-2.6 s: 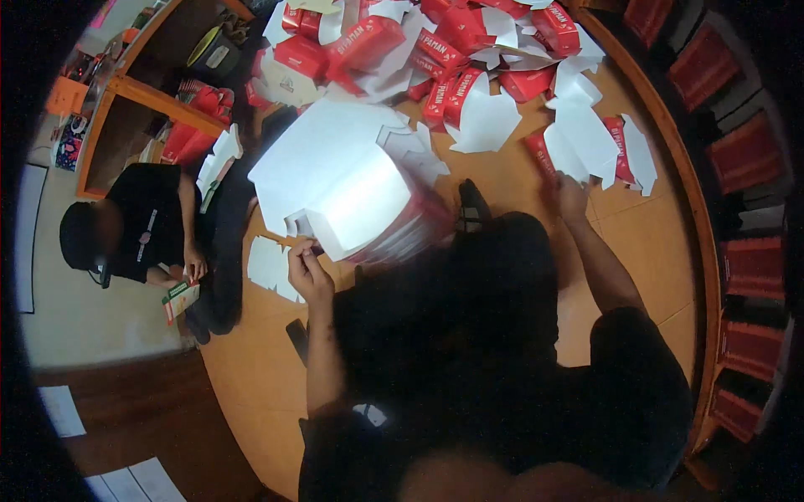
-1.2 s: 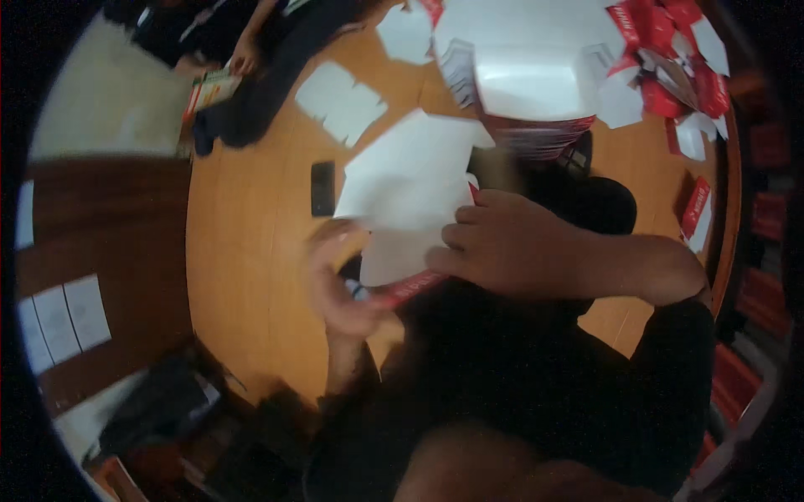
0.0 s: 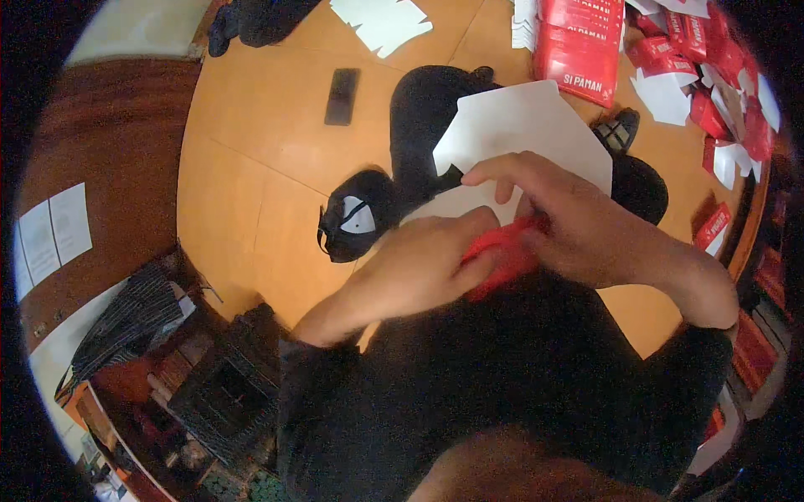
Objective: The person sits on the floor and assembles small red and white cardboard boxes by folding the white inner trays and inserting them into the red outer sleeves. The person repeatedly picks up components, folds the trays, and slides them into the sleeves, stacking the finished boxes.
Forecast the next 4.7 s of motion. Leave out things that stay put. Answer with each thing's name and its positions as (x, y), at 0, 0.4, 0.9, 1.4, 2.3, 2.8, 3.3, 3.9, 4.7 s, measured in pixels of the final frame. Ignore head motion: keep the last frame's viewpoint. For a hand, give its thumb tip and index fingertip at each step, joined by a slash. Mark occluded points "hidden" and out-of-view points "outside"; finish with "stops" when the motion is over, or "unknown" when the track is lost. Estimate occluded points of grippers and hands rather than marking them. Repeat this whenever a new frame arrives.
stack of nested red and white boxes: (575, 44) (575, 44) (575, 44) (575, 44) (575, 44) (579, 24) (578, 23) (595, 14) (592, 43)
red and white cardboard box: (509, 195) (529, 196) (534, 171) (618, 106) (578, 172) (648, 163) (587, 143) (646, 174) (633, 2)
left hand: (489, 260)/(481, 237) (497, 240)/(483, 220) (510, 243)/(499, 236) (603, 228)/(604, 215) (572, 134)/(554, 132) outside outside (624, 59)/(614, 53) (572, 47)/(582, 37)
right hand: (532, 231)/(483, 182) (547, 226)/(497, 173) (544, 239)/(518, 187) (656, 166)/(623, 147) (622, 207)/(609, 195) (631, 114)/(623, 105) (587, 117)/(587, 109) (616, 102)/(618, 92) (666, 27)/(675, 12)

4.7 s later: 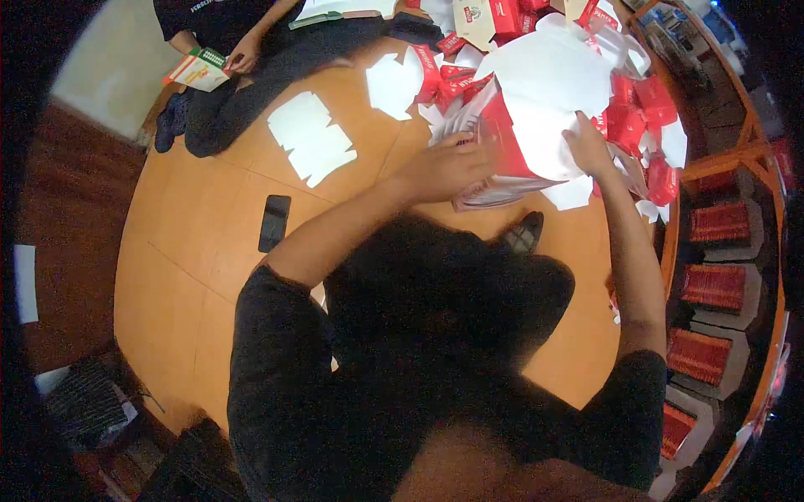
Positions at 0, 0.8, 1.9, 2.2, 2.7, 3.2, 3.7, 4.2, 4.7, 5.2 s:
stack of nested red and white boxes: (496, 169) (489, 172) (494, 170) (496, 168) (508, 163) (497, 198) (503, 196) (496, 195) (497, 190) (507, 191)
red and white cardboard box: (538, 113) (543, 119) (535, 119) (530, 121) (522, 119) (496, 185) (503, 174) (500, 166) (498, 166) (507, 165)
left hand: (478, 184)/(487, 171) (474, 172)/(487, 168) (474, 153)/(485, 140) (469, 153)/(484, 139) (451, 143)/(460, 137) (430, 138)/(448, 147) (461, 133)/(471, 150) (462, 126)/(463, 148) (464, 148)/(458, 152) (461, 149)/(456, 153)
right hand: (567, 131)/(577, 112) (572, 129)/(583, 117) (496, 128)/(507, 141) (502, 122)/(511, 135) (559, 162)/(542, 158) (555, 196)/(527, 185) (567, 193)/(534, 178) (561, 165)/(535, 163) (557, 168)/(548, 176) (577, 173)/(584, 170)

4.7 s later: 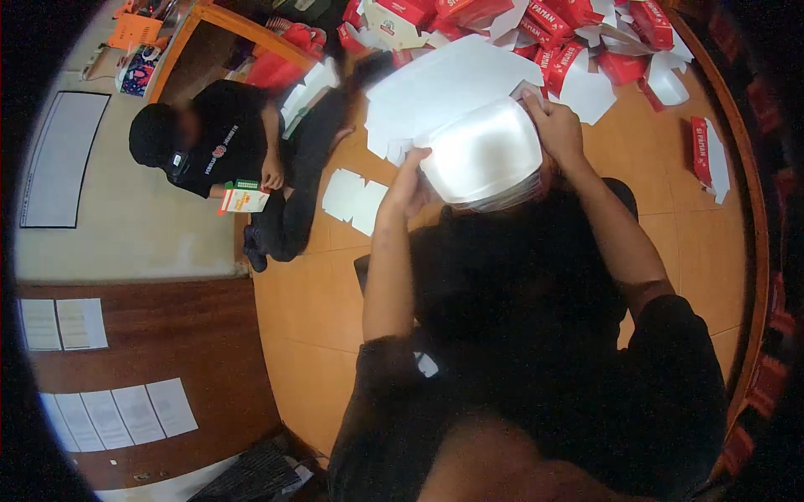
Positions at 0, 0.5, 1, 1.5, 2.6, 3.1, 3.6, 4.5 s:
stack of nested red and white boxes: (480, 157) (480, 154) (479, 156) (476, 160) (475, 151) (479, 157) (471, 169) (461, 175)
red and white cardboard box: (475, 136) (473, 131) (475, 135) (468, 130) (473, 140) (452, 137) hidden hidden
red and white cardboard box: (582, 85) (582, 85) (582, 85) (582, 85) (593, 94) (508, 57) (468, 87) (458, 98)
left hand: (426, 146)/(439, 148) (427, 148)/(439, 150) (428, 148)/(439, 149) (421, 140)/(440, 146) (423, 181)/(432, 171) (457, 181)/(437, 163) (452, 185)/(451, 172) (460, 184)/(458, 174)
right hand: (523, 97)/(532, 108) (532, 88)/(539, 79) (526, 91)/(544, 85) (512, 97)/(516, 115) (583, 94)/(586, 92) (545, 146)/(535, 140) (527, 137)/(523, 133) (463, 163)/(476, 158)

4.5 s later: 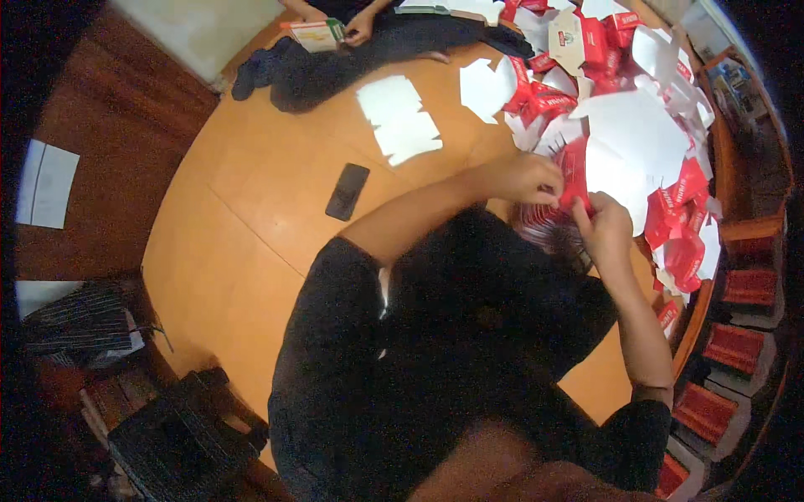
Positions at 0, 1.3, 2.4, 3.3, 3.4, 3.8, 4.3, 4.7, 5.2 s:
stack of nested red and white boxes: (559, 201) (572, 196) (592, 195) (620, 273) (619, 279) (593, 323) (578, 329) (602, 341) (599, 341)
red and white cardboard box: (609, 157) (614, 157) (633, 179) hidden hidden hidden hidden hidden hidden
left hand: (554, 206)/(555, 197) (551, 175)/(564, 168) (561, 172)/(553, 153) (546, 202)/(544, 214) (551, 203)/(548, 216) (558, 210)/(551, 226) (562, 211)/(552, 229) stops
right hand: (579, 200)/(585, 205) (569, 160)/(581, 178) (628, 189)/(624, 176) (671, 271)/(669, 265) (673, 283)/(670, 278) (667, 350)/(666, 343) (649, 436)/(662, 424) (628, 437)/(632, 425) (625, 430)/(627, 424)

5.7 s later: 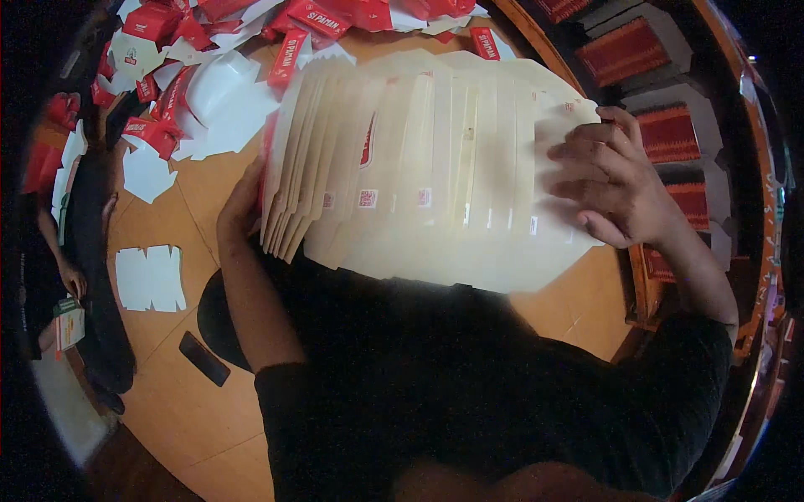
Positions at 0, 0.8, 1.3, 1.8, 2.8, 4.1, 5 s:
stack of nested red and white boxes: (430, 169) (418, 168) (413, 166) (409, 165) (404, 166) (392, 171) (381, 174)
right hand: (580, 212)/(569, 189) (542, 208)/(525, 179) (517, 201)/(490, 162) (501, 194)/(479, 151) (463, 185)/(434, 142) (407, 182)/(378, 143) (382, 185)/(355, 146)

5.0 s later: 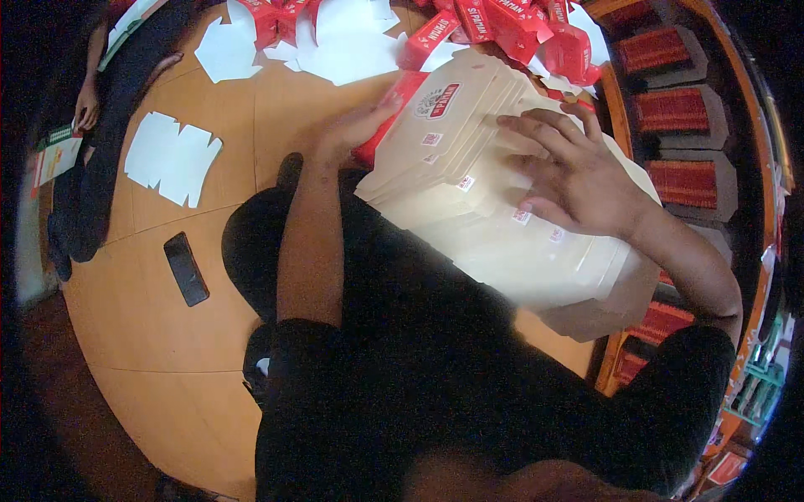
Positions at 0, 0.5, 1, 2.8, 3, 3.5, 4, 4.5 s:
stack of nested red and white boxes: (502, 191) (502, 189) (503, 190) (496, 154) (487, 163) (352, 79) (351, 75) (385, 89)
red and white cardboard box: hidden hidden hidden hidden hidden (353, 63) (350, 42) (390, 80)
left hand: (399, 99)/(404, 117) (399, 99)/(403, 116) (400, 97)/(406, 117) (386, 62)/(395, 81) (380, 59)/(388, 76) (299, 63)/(315, 70) (278, 54)/(293, 54) (301, 66)/(314, 67)
right hand: (527, 206)/(519, 160) (523, 201)/(512, 153) (517, 198)/(507, 152) (565, 125)/(549, 123) (502, 111)/(486, 117) (413, 85)/(404, 96) (420, 88)/(410, 95) (431, 105)/(423, 116)

